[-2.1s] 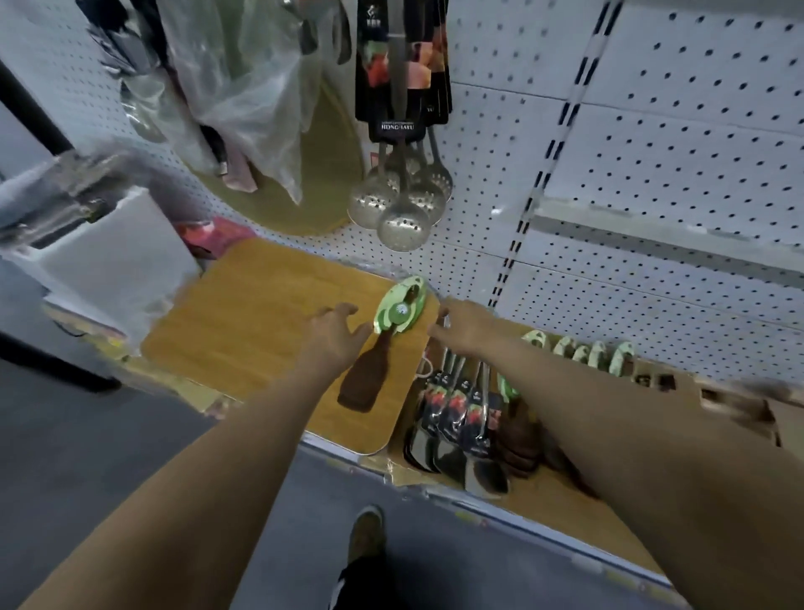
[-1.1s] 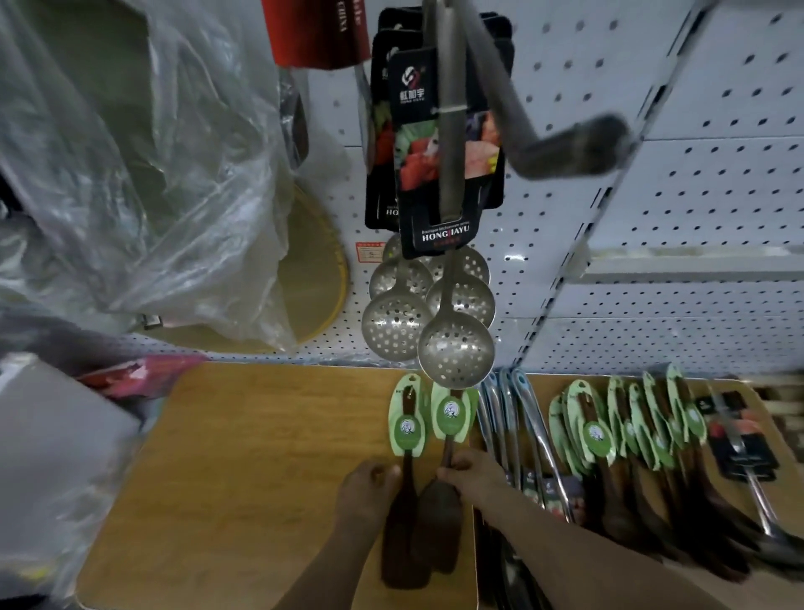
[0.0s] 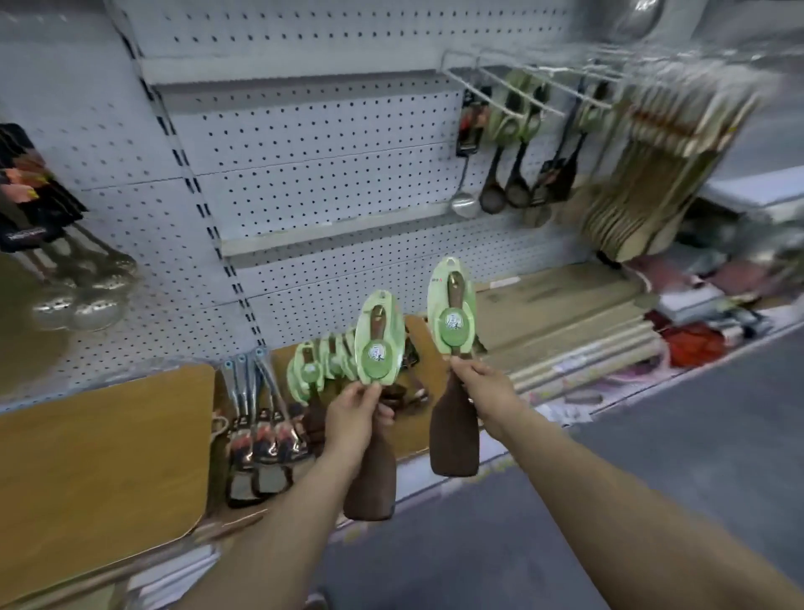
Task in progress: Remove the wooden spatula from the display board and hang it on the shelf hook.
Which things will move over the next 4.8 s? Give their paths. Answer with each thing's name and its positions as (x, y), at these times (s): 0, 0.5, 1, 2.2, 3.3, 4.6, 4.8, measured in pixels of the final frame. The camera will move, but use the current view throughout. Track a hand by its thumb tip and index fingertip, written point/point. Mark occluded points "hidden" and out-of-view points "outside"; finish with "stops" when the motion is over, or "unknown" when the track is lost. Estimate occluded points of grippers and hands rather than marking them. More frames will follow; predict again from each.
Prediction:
dark wooden spatula with green label: (454, 370) (684, 316) (755, 217) (659, 160) hidden hidden hidden
dark wooden spatula with green label: (374, 406) (582, 307) (662, 234) (684, 191) (714, 176) (715, 160) (718, 159)
left hand: (377, 386)/(382, 395) (577, 291)/(577, 296) (656, 220)/(654, 224) (655, 193)/(649, 195) (674, 183)/(668, 186) (676, 168)/(669, 169) (679, 167)/(672, 169)
right hand: (450, 360)/(446, 375) (660, 304)/(659, 306) (729, 207)/(714, 222) (631, 164)/(627, 173) (692, 129)/(674, 145) (687, 121)/(685, 123) (689, 121)/(684, 124)

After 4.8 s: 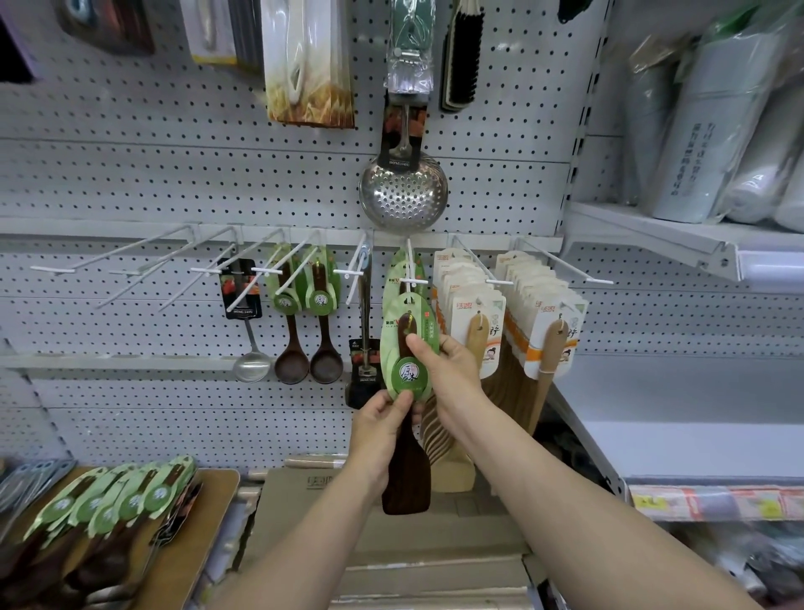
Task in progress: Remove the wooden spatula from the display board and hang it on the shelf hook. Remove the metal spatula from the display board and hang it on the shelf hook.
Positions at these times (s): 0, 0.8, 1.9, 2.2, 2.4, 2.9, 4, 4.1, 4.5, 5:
dark wooden spatula with green label: (407, 402) (404, 415) (407, 353) (403, 360) (400, 360) (402, 353) stops
left hand: (411, 394)/(416, 393) (408, 402)/(415, 402) (409, 346)/(413, 352) (404, 351)/(403, 353) (386, 357)/(380, 351) (201, 398)/(193, 360) outside outside outside outside
right hand: (406, 339)/(412, 340) (408, 343)/(412, 345) (403, 297)/(419, 307) (400, 303)/(424, 309) (397, 321)/(419, 324) (247, 387)/(267, 332) outside outside outside outside/(32, 503)

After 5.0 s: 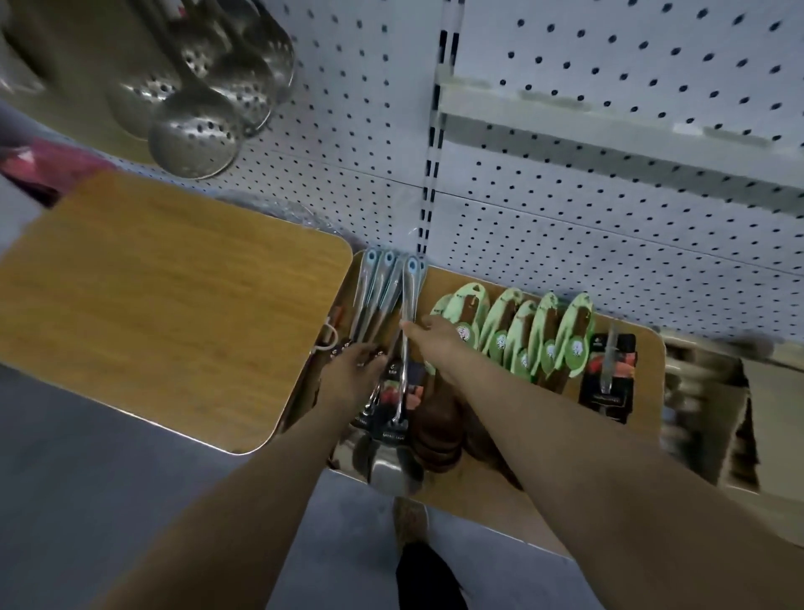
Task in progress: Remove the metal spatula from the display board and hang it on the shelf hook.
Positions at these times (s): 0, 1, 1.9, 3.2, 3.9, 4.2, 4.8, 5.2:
steel spatula with black label: (404, 371) (425, 373) outside hidden hidden hidden hidden hidden
steel spatula with black label: (376, 365) (397, 360) outside hidden hidden hidden hidden hidden
left hand: (384, 359)/(374, 352) (406, 343)/(393, 342) outside unknown
right hand: (401, 319)/(422, 321) (443, 323)/(433, 334) outside unknown

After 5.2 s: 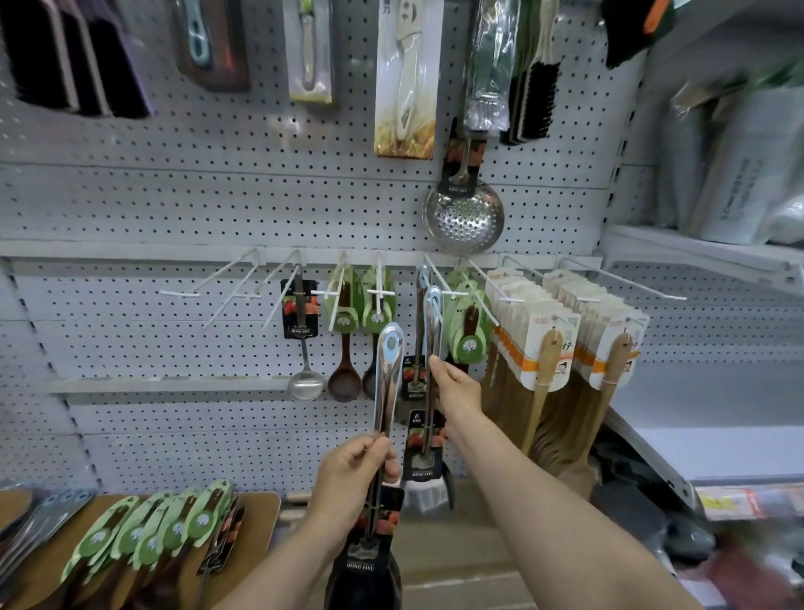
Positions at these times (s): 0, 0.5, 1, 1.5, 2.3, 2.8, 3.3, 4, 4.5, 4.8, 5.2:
steel spatula with black label: (430, 400) (430, 378) hidden hidden hidden hidden hidden hidden hidden hidden hidden
steel spatula with black label: (377, 472) (385, 451) (424, 454) (434, 440) (424, 386) (428, 381) (418, 370) stops
left hand: (386, 441)/(396, 458) (395, 426)/(404, 441) (433, 422)/(444, 439) (443, 408)/(453, 420) (429, 356)/(431, 374) (431, 358)/(434, 374) (397, 379)/(382, 359) (38, 382)/(22, 345) outside outside outside
right hand: (424, 358)/(423, 362) (426, 338)/(430, 345) (437, 356)/(435, 360) (437, 345)/(440, 349) (428, 312)/(430, 315) (430, 316)/(432, 317) (418, 343)/(433, 342) (50, 376)/(106, 340) outside outside outside/(15, 529)

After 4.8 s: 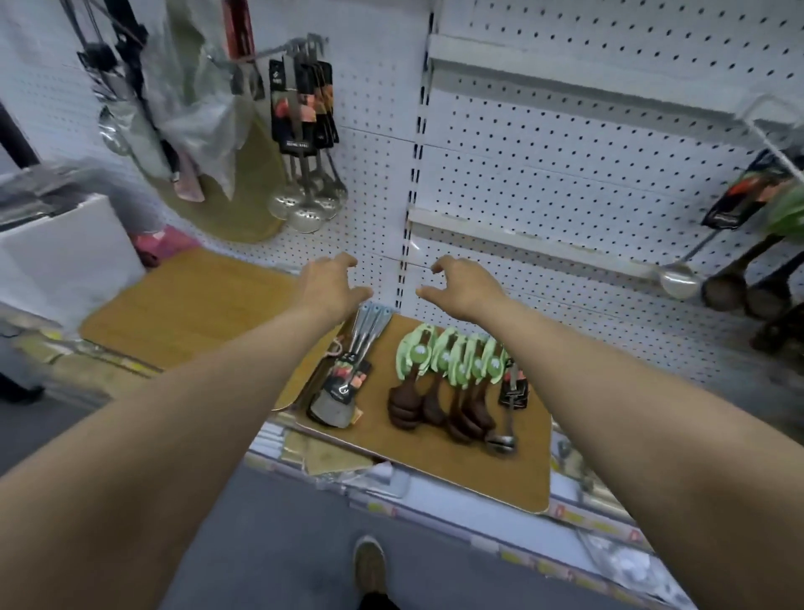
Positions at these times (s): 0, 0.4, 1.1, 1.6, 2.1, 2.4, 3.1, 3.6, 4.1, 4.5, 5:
steel spatula with black label: (353, 367) (353, 367) (359, 365) (377, 374) (382, 395) (452, 425) outside outside outside outside outside
steel spatula with black label: hidden (348, 342) (351, 352) (356, 366) (349, 350) (392, 357) (736, 460) outside outside outside outside
left hand: (373, 286)/(352, 260) (358, 330)/(346, 324) (359, 330)/(355, 335) (374, 337)/(364, 339) (366, 321)/(364, 329) (405, 313)/(406, 325) (785, 380)/(778, 400) outside outside outside outside
right hand: (417, 285)/(437, 266) (383, 323)/(394, 332) (376, 330)/(374, 337) (389, 336)/(385, 344) (400, 340)/(395, 346) (473, 352)/(467, 352) outside outside outside outside outside

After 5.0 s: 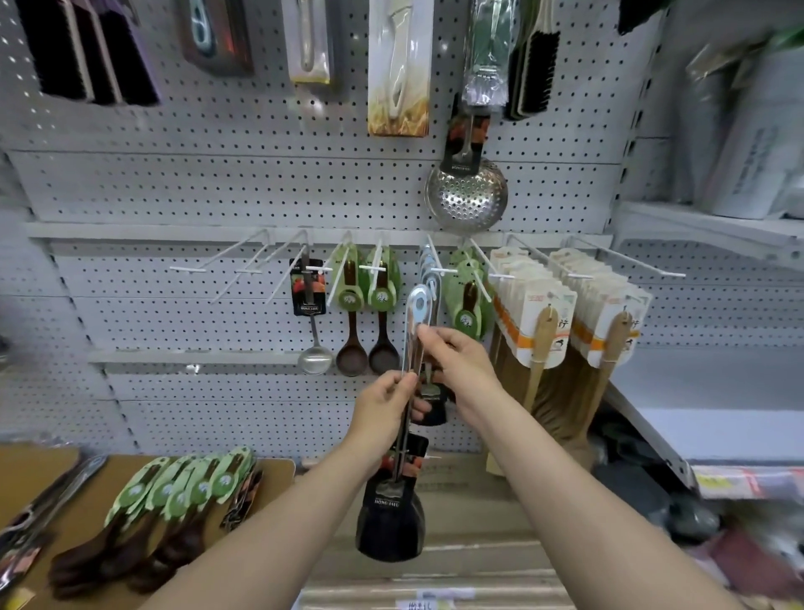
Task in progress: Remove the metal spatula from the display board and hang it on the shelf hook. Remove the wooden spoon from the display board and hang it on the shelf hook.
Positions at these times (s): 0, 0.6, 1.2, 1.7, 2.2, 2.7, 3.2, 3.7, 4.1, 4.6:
steel spatula with black label: (403, 425) (430, 411) (427, 378) (424, 374) (425, 375) (421, 352) (421, 352) hidden hidden hidden
left hand: (412, 375)/(422, 390) (434, 389)/(443, 405) (430, 366)/(435, 383) (429, 361)/(432, 376) (431, 370)/(422, 362) (277, 360)/(272, 333) (2, 353)/(7, 322) outside (31, 484)/(25, 484) (67, 496)/(60, 503)
right hand: (417, 324)/(416, 335) (431, 327)/(434, 329) (428, 317)/(430, 317) (429, 312)/(431, 314) (425, 317)/(435, 322) (293, 374)/(315, 347) (16, 346)/(72, 310) (5, 389)/(54, 364) (81, 466)/(112, 464) (119, 497)/(120, 514)

